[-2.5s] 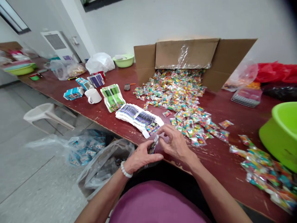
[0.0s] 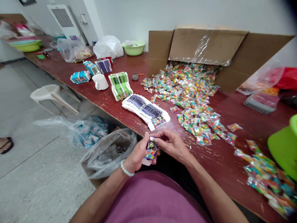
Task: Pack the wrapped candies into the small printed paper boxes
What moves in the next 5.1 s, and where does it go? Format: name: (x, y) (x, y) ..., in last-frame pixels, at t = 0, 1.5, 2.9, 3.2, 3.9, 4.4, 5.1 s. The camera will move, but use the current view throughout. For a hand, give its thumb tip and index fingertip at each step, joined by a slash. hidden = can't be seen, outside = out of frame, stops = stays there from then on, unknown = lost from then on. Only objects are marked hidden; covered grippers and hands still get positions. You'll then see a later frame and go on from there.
small purple printed paper box: (151, 151) (148, 152) (123, 161) (128, 152) (133, 172) (139, 157) (142, 155)
colorful wrapped candy: (174, 109) (174, 109) hidden hidden hidden (144, 146) hidden
left hand: (148, 132)/(160, 145) (147, 133)/(158, 143) (128, 173)/(127, 170) (134, 161)/(138, 155) (121, 159)/(140, 172) (142, 163)/(148, 157) (145, 148)/(148, 149)

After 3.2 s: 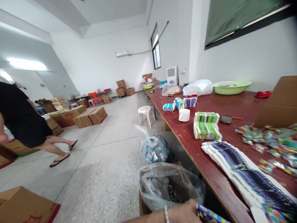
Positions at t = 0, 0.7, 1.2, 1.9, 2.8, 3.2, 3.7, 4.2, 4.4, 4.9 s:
small purple printed paper box: (210, 216) outside outside outside outside outside outside (191, 194) hidden hidden
small purple printed paper box: (281, 217) (281, 217) (281, 217) (281, 217) (281, 217) (281, 217) (281, 217) (281, 217) (281, 217) (291, 221)
left hand: outside outside outside outside (243, 221)/outside (243, 219)/outside (228, 202)/(247, 219) (199, 184)/(195, 173) (238, 210)/(237, 192) (265, 216)/(259, 199)

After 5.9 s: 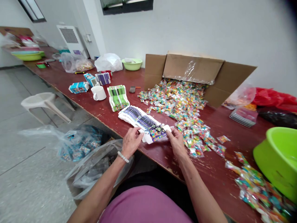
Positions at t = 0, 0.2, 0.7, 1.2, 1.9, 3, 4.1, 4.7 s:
small purple printed paper box: (157, 133) (154, 149) (151, 160) (151, 156) (151, 161) (149, 165) (147, 161) (146, 163)
colorful wrapped candy: hidden hidden (173, 132) (173, 132) (173, 132) (173, 132) (172, 128) (148, 149)
left hand: (145, 135)/(143, 130) (154, 147)/(157, 147) (153, 172)/(158, 165) (160, 158)/(158, 158) (154, 157)/(151, 147) (147, 146)/(158, 159) (147, 155)/(145, 148) (147, 169)/(150, 155)
right hand: (166, 130)/(164, 129) (163, 137)/(160, 137) (153, 154)/(153, 136) (156, 149)/(156, 154) (157, 149)/(156, 150) (152, 152)/(152, 155) (174, 127)/(175, 128) (152, 146)/(153, 148)

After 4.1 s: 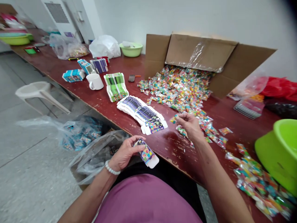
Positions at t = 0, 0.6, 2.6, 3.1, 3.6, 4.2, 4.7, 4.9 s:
small purple printed paper box: (146, 152) (145, 154) hidden hidden (136, 156) hidden hidden hidden
small purple printed paper box: (155, 126) (155, 126) (155, 126) (155, 126) (155, 126) (155, 126) (154, 130) (145, 147)
colorful wrapped candy: (174, 120) (147, 141) hidden hidden hidden hidden hidden hidden
left hand: (146, 147)/(144, 140) (147, 161)/(150, 147) unknown
right hand: (176, 118)/(177, 119) (152, 138)/(153, 140) unknown

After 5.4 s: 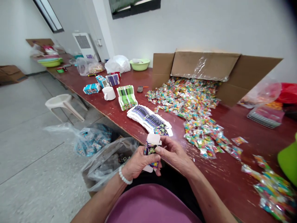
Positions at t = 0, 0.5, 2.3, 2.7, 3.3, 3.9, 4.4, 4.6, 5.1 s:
small purple printed paper box: (152, 154) (155, 150) hidden (150, 166) (160, 179) (156, 161) (161, 164) (159, 163) (155, 165)
colorful wrapped candy: hidden hidden hidden hidden (208, 152) (200, 142) hidden hidden hidden
left hand: (161, 156)/(160, 161) (157, 151)/(147, 136) unknown
right hand: (156, 148)/(155, 144) (159, 142)/(161, 136) unknown

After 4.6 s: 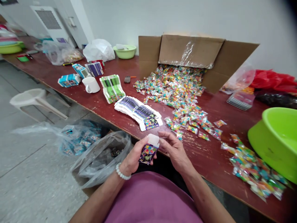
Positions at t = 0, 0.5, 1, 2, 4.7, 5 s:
small purple printed paper box: (148, 152) (144, 155) (141, 156) hidden hidden hidden
small purple printed paper box: (151, 123) (151, 123) (151, 123) (150, 121) (144, 153) (139, 150)
left hand: (148, 137)/(157, 146) (145, 136)/(153, 145) (144, 137)/(153, 143) (131, 133)/(130, 126) (141, 145)/(144, 144) (139, 138)/(141, 137)
right hand: (160, 140)/(157, 136) (151, 146)/(148, 147) (147, 147)/(145, 148) (159, 123)/(161, 125) (148, 143)/(149, 131) (144, 138)/(145, 139)

